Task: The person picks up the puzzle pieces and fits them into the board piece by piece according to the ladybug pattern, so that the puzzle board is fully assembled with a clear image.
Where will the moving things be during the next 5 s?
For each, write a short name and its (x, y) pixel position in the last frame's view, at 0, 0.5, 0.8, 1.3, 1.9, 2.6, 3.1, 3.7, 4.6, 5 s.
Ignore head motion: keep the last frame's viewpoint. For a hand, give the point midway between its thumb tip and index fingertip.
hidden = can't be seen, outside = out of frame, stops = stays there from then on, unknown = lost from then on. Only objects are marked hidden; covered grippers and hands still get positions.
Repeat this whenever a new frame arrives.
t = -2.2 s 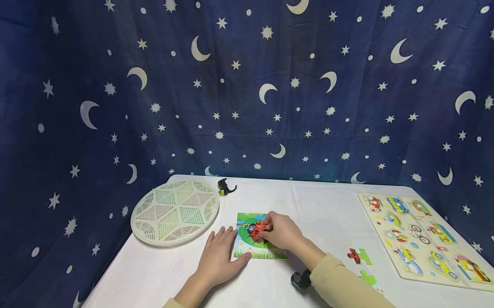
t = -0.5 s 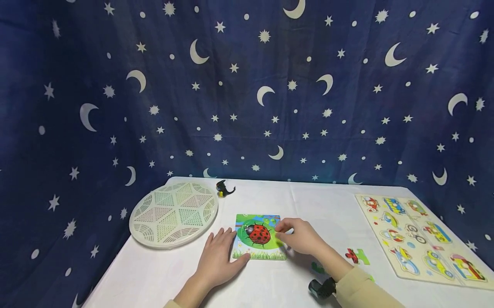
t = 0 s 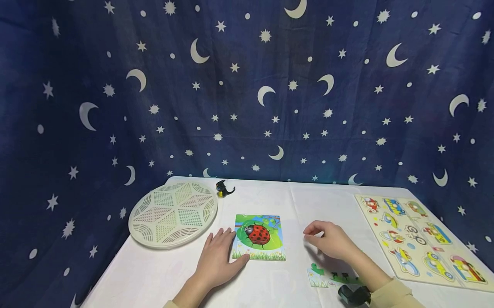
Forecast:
red and green puzzle piece: (355, 257) (355, 257) (355, 257) (355, 255) (338, 243) (299, 238) (289, 235) (281, 237) (271, 233) (272, 235)
right hand: (307, 239) (338, 242) (350, 248) (359, 259) (340, 249) (304, 243) (292, 234) (283, 237) (275, 237) (273, 239)

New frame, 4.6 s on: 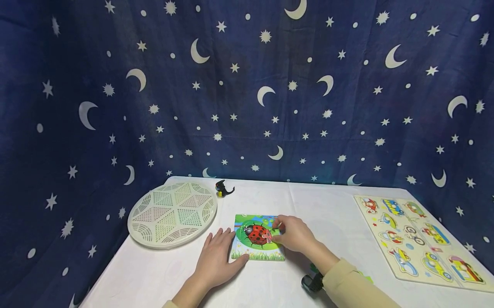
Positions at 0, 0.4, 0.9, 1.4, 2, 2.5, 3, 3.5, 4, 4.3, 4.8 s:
dark green and white corner puzzle piece: (316, 276) (316, 276) (316, 276) (316, 276) (316, 276) (316, 276) (315, 274) (315, 274) (300, 262) (292, 254) (280, 249)
right hand: (274, 237) (273, 239) (272, 239) (274, 237) (300, 251) (312, 263) (317, 278) (316, 277) (301, 266) (292, 253) (279, 250)

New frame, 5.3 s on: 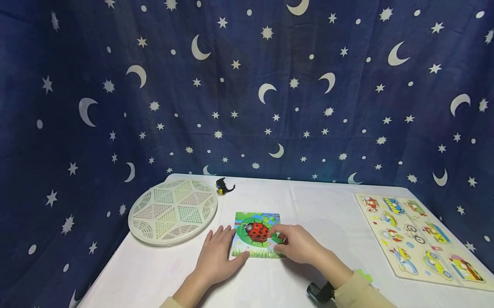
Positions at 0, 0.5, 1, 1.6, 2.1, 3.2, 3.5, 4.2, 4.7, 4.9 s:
dark green and white corner puzzle piece: (274, 243) (262, 243) (250, 244) (247, 244) (244, 244) (240, 244) stops
right hand: (272, 246) (261, 246) (250, 245) (248, 245) (245, 244) (241, 243) (241, 244) (245, 245) (243, 248) (241, 250)

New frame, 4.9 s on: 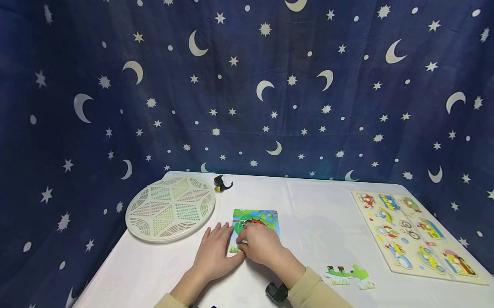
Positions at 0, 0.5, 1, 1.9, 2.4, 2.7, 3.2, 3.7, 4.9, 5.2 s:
puzzle piece with ladybug legs: (339, 275) (339, 275) (339, 275) (339, 275) (338, 274) (337, 275) (324, 267) (306, 257) (276, 241) (272, 240)
right hand: (239, 247) (251, 240) (277, 242) (327, 268) (341, 281) (339, 279) (328, 277) (305, 265) (280, 242) (276, 242)

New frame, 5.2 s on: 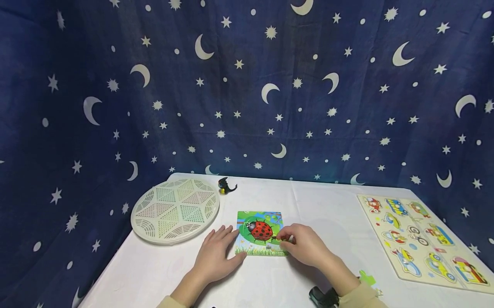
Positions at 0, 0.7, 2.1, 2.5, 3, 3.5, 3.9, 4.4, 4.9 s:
puzzle piece with ladybug legs: (276, 243) (273, 242) (261, 245) stops
right hand: (281, 245) (279, 244) (266, 244) (266, 247) (269, 246) (305, 246) (338, 263) (364, 285) (368, 292)

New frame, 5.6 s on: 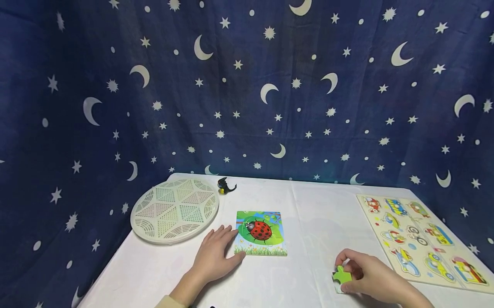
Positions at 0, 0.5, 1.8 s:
light green corner puzzle piece: (342, 279) (314, 269) (276, 242)
right hand: (342, 280) (312, 267) (276, 240)

